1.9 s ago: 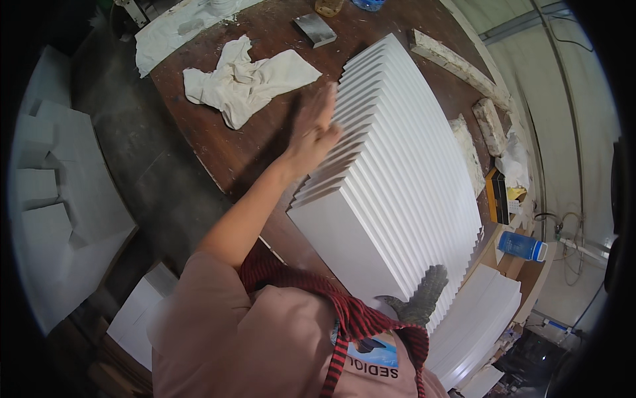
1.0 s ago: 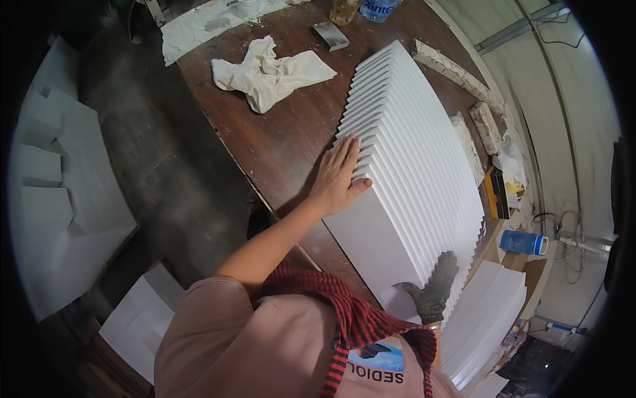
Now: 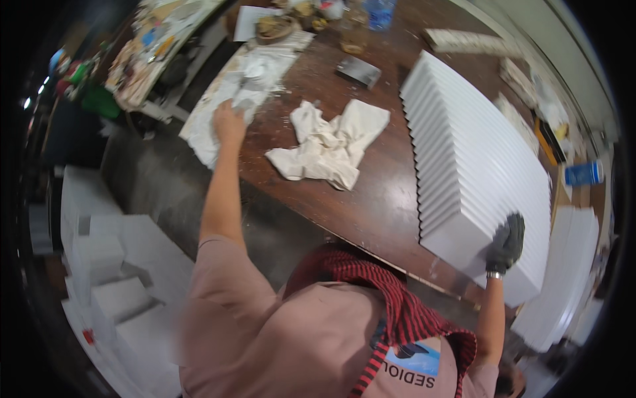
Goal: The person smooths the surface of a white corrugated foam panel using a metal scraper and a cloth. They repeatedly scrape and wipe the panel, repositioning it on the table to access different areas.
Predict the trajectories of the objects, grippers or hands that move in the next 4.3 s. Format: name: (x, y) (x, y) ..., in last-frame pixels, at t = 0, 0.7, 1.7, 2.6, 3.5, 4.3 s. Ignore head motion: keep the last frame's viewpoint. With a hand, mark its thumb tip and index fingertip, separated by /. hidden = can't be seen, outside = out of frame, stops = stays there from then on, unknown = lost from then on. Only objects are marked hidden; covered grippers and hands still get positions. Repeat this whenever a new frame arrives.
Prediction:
small grey scraper block: (240, 105) (430, 208) (455, 186) (414, 164) (445, 198) (446, 201)
left hand: (238, 111)/(231, 102) (423, 216)/(419, 203) (454, 197)/(436, 193) (400, 152)/(413, 149) (438, 206)/(433, 186) (426, 213)/(434, 197)

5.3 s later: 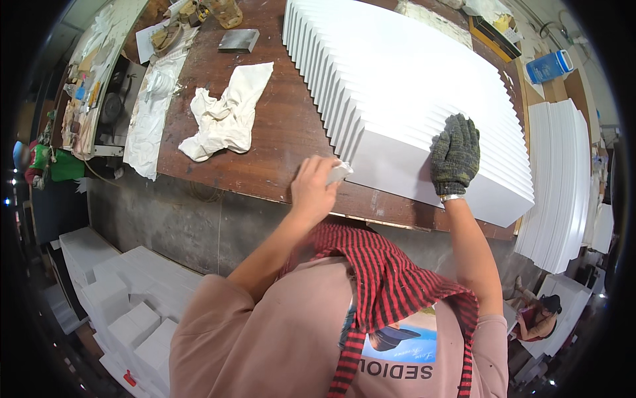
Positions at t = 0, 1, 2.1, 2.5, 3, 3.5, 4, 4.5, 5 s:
small grey scraper block: hidden (338, 117) (336, 106) (333, 106) (343, 85) (335, 99) (329, 120) (322, 124) hidden

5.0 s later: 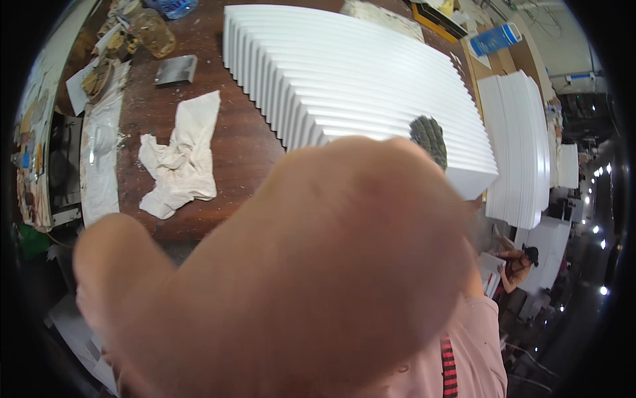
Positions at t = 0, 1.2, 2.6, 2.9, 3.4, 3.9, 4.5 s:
small grey scraper block: hidden hidden (286, 114) (275, 82) (278, 83) (267, 108) (252, 54)
left hand: (346, 263)/(355, 244) (329, 261)/(328, 245) (297, 120)/(281, 122) (286, 94)/(270, 99) (285, 93)/(267, 97) (274, 96)/(258, 102) (260, 62)/(245, 69)

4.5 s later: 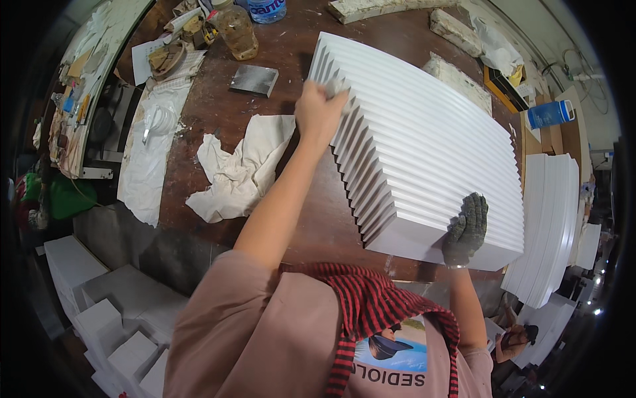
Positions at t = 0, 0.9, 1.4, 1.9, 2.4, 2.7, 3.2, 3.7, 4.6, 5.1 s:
small grey scraper block: (336, 89) (264, 78) (308, 102) (307, 67) (308, 36) (304, 58) (314, 62) (305, 85) (308, 96) (309, 77)
left hand: (342, 100)/(325, 101) (271, 78)/(260, 80) (316, 102)/(303, 104) (315, 69)/(303, 73) (313, 44)/(305, 45) (312, 61)/(302, 54) (317, 72)/(310, 64) (306, 91)/(298, 78) (312, 100)/(303, 90) (317, 81)/(299, 81)

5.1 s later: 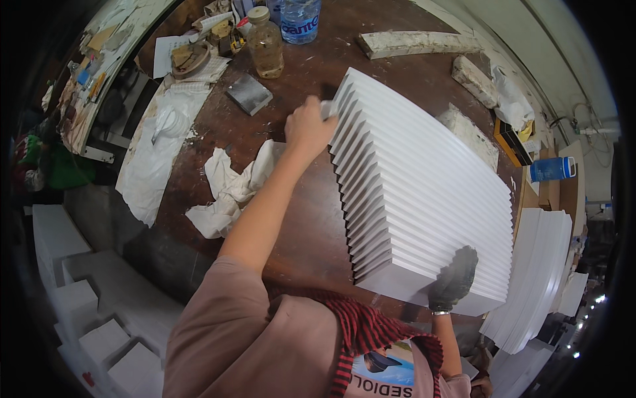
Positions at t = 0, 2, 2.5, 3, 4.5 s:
small grey scraper block: (329, 109) hidden hidden hidden (179, 160)
off-white cloth rag: (231, 189) (327, 180) (321, 183) (327, 214) (361, 262)
left hand: (336, 115)/(318, 112) (321, 163)/(324, 148) (315, 172)/(311, 160) (326, 181)/(321, 164) (345, 236)/(345, 210)
right hand: (453, 267)/(459, 249) (431, 255)/(446, 240) (430, 241)/(442, 230) (431, 235)/(441, 227) (439, 246)/(452, 229)

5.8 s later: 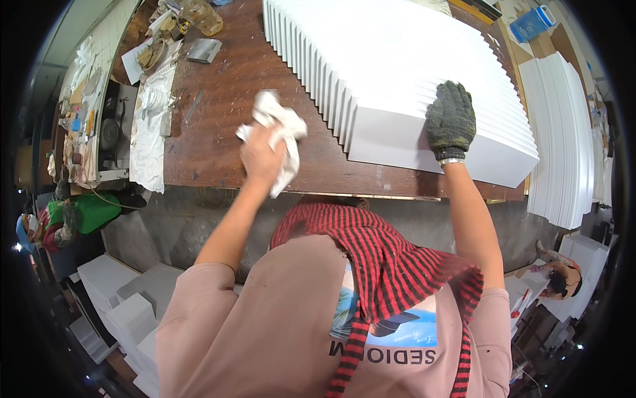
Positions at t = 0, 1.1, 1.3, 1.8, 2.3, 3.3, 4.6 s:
off-white cloth rag: (277, 134) (316, 91) (309, 118) (311, 96) (303, 73) (239, 19) hidden
left hand: (282, 141)/(283, 128) (326, 85)/(323, 80) (326, 106)/(321, 100) (322, 89)/(318, 86) (312, 74)/(310, 72) (246, 50)/(225, 51) (104, 72)/(99, 58)
right hand: (435, 102)/(442, 86) (448, 109)/(449, 93) (449, 110)/(450, 94) (448, 109)/(450, 94) (448, 110)/(450, 95) (443, 110)/(446, 97) (427, 101)/(442, 80)

